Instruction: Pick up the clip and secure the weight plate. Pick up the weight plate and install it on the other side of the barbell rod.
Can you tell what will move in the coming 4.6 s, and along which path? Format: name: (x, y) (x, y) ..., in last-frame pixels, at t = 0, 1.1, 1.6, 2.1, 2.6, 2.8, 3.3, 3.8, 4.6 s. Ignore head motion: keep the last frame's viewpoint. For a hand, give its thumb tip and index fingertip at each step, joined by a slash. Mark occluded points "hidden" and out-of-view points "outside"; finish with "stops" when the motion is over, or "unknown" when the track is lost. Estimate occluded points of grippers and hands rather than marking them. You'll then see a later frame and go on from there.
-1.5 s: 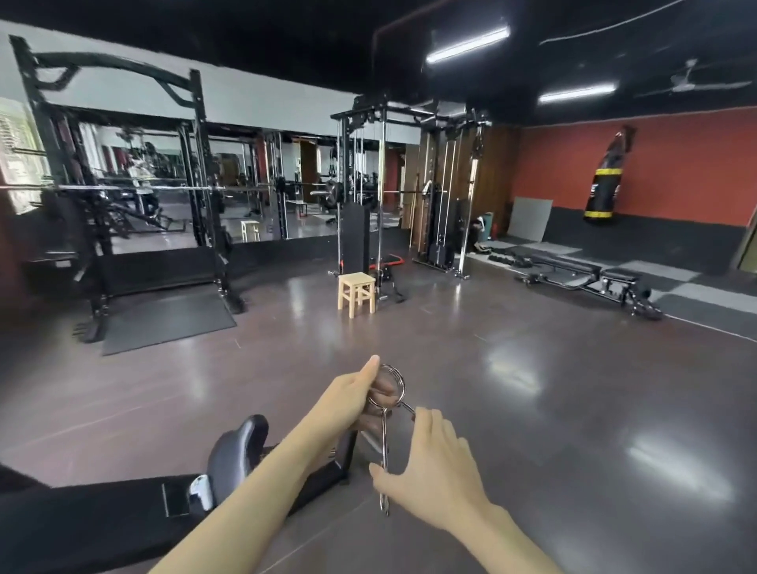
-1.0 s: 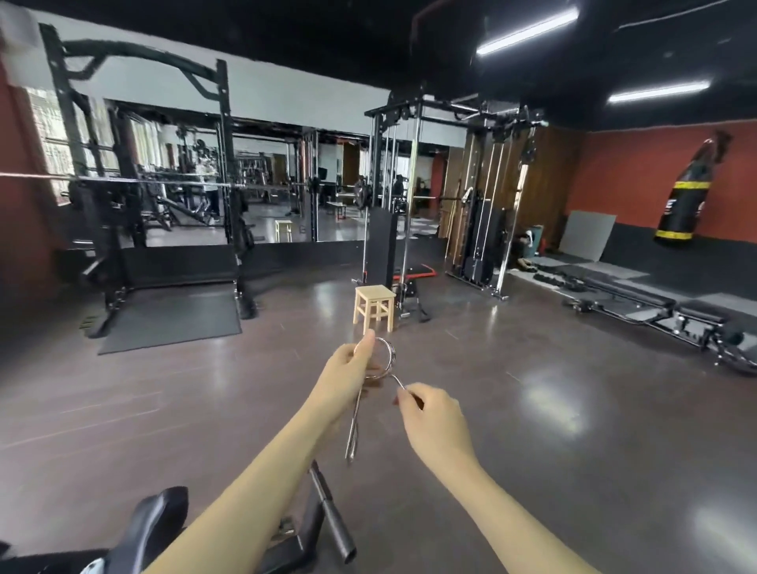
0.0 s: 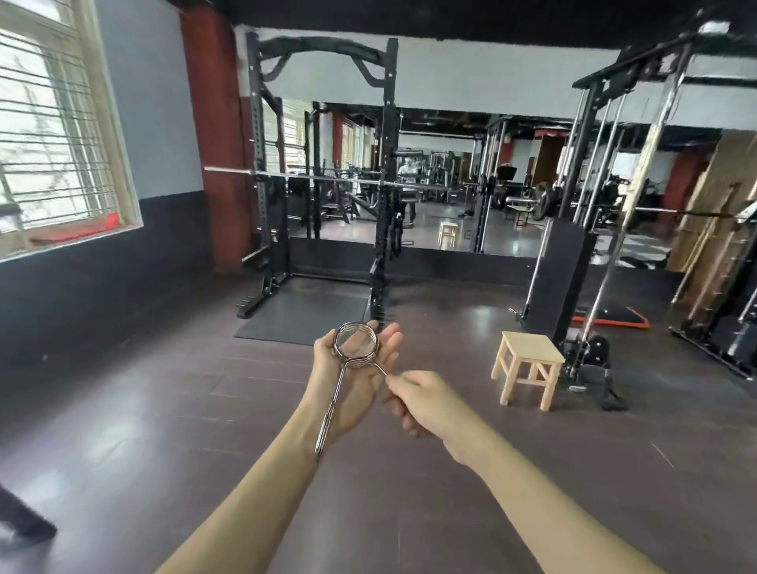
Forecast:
metal spring collar clip: (356, 350) (135, 255) (5, 206) outside outside outside stops
left hand: (340, 334)/(377, 330) (125, 245)/(138, 257) (5, 204)/(6, 211) outside outside outside outside outside outside
right hand: (390, 378)/(383, 401) (155, 257)/(147, 265) (26, 207)/(27, 211) outside outside outside outside outside outside

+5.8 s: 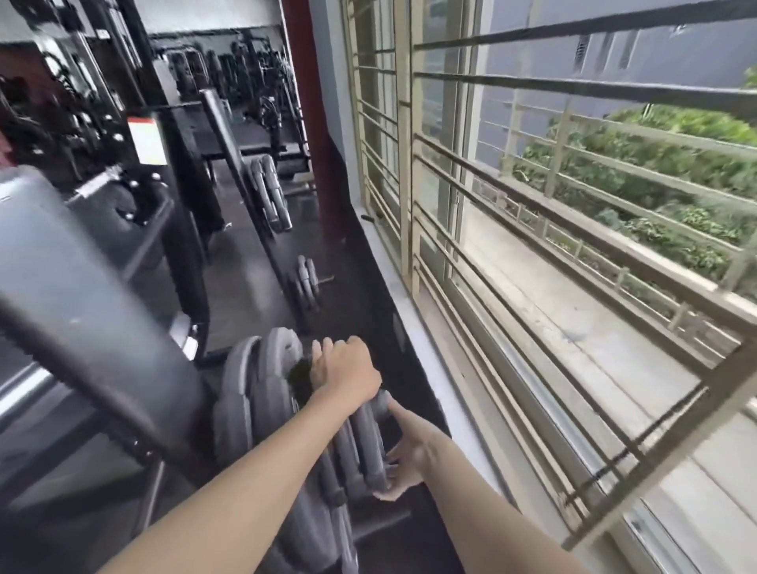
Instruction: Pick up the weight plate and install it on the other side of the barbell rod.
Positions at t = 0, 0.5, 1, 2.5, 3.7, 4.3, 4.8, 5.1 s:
black 2.5 kg weight plate: (371, 440) (448, 396) (139, 500) hidden outside outside stops
left hand: (359, 369)/(352, 356) (417, 360)/(399, 327) outside unknown
right hand: (367, 398)/(375, 465) (439, 370)/(442, 403) (204, 428)/(246, 446) unknown

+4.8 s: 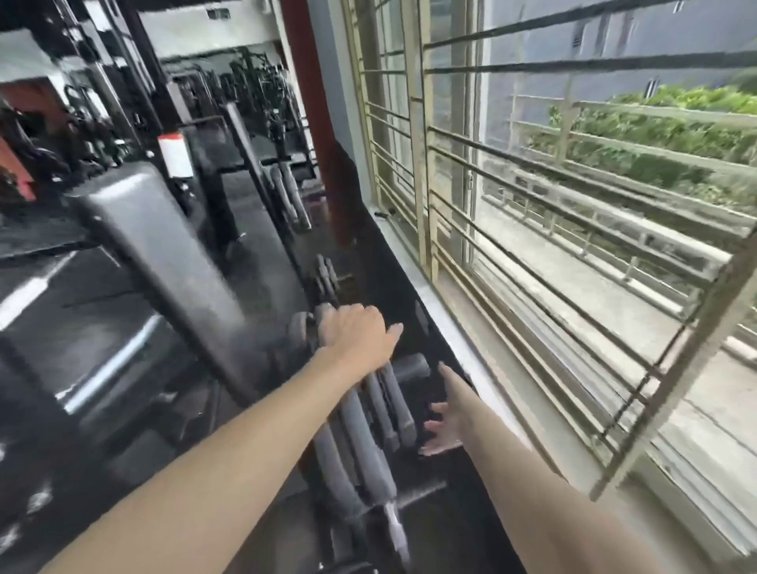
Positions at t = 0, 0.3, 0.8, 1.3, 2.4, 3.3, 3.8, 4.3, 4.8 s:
black 2.5 kg weight plate: (397, 405) (400, 405) (446, 367) (449, 318) hidden hidden hidden outside outside
left hand: (398, 320)/(366, 329) (387, 331)/(365, 344) (432, 321)/(422, 318) (420, 285)/(410, 281) unknown
right hand: (428, 361)/(428, 406) (414, 352)/(402, 413) (440, 364)/(445, 398) (470, 296)/(450, 341) unknown

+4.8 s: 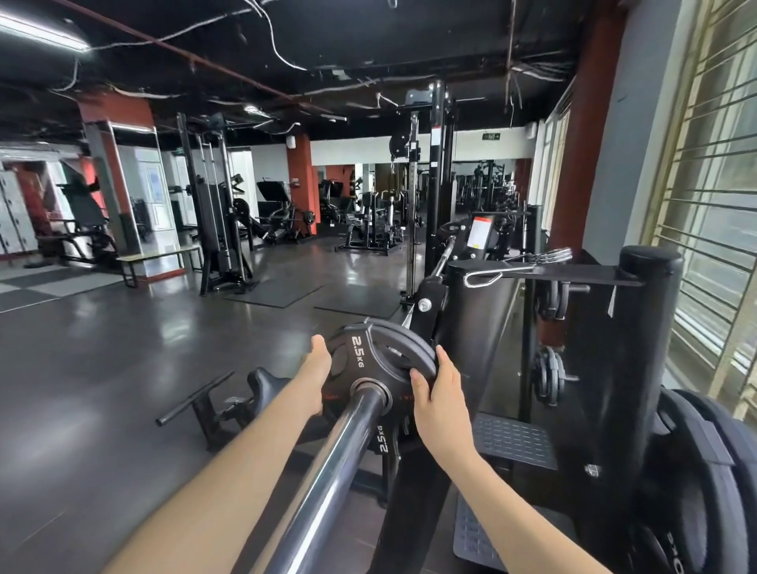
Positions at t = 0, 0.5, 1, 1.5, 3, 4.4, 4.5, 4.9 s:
left hand: (321, 338)/(322, 362) (314, 342)/(321, 363) (314, 330)/(321, 334) (681, 379)/(680, 376) outside outside outside outside
right hand: (416, 369)/(441, 344) (408, 361)/(431, 347) (423, 370)/(449, 350) outside outside outside outside outside

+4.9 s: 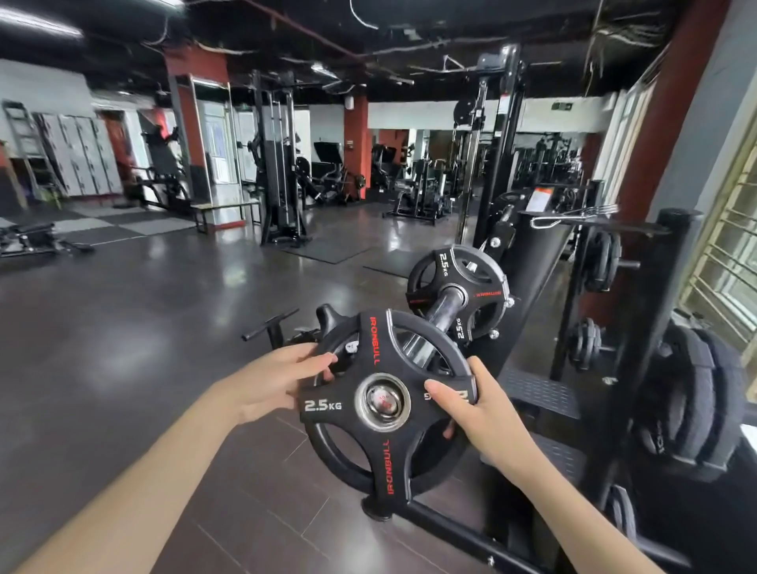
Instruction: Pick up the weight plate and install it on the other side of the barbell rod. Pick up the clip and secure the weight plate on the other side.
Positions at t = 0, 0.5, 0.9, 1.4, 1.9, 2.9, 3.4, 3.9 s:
metal spring collar clip: (585, 214) (585, 214) (585, 214) (585, 214) (585, 214) (585, 214) (585, 214) (609, 220)
black 2.5 kg weight plate: (383, 401) (380, 407) (400, 375) (428, 333) (449, 297) (454, 295) (454, 282) (454, 282)
left hand: (336, 357)/(343, 362) (319, 344)/(342, 370) (358, 309)/(377, 331) (391, 277)/(400, 301) (413, 259)/(426, 283) (454, 241)/(439, 252) (571, 212)/(557, 202) (629, 219)/(605, 220)
right hand: (427, 382)/(439, 380) (424, 398)/(433, 377) (438, 372)/(443, 363) (458, 328)/(485, 300) (473, 291)/(503, 265) (479, 275)/(502, 263) (565, 267)/(555, 268) (618, 296)/(606, 293)

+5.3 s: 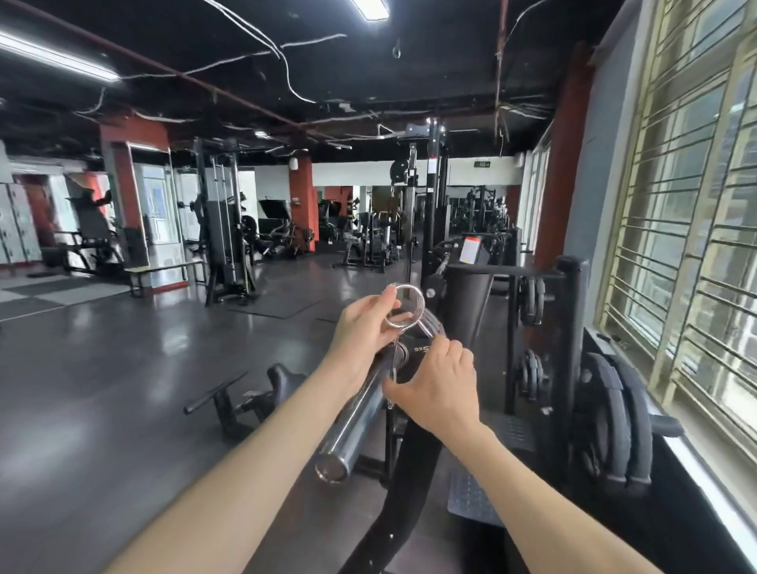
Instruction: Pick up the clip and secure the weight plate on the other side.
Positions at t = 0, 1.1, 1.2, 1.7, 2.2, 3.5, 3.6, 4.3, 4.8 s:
metal spring collar clip: (403, 312) (346, 467) (349, 463) (361, 463) (365, 465) (375, 452) (378, 441) (409, 366) (409, 365)
left hand: (393, 291)/(402, 306) (333, 458)/(344, 457) (333, 433)/(350, 450) (335, 426)/(350, 443) (342, 420)/(348, 449) (374, 424)/(366, 446) (377, 415)/(370, 438) (412, 343)/(402, 368) (405, 344)/(403, 367)
right hand: (383, 377)/(432, 347) (417, 510)/(400, 468) (416, 507)/(403, 465) (439, 438)/(436, 469) (410, 464)/(414, 535) (435, 462)/(413, 498) (436, 451)/(415, 486) (446, 370)/(435, 391) (446, 366)/(434, 399)

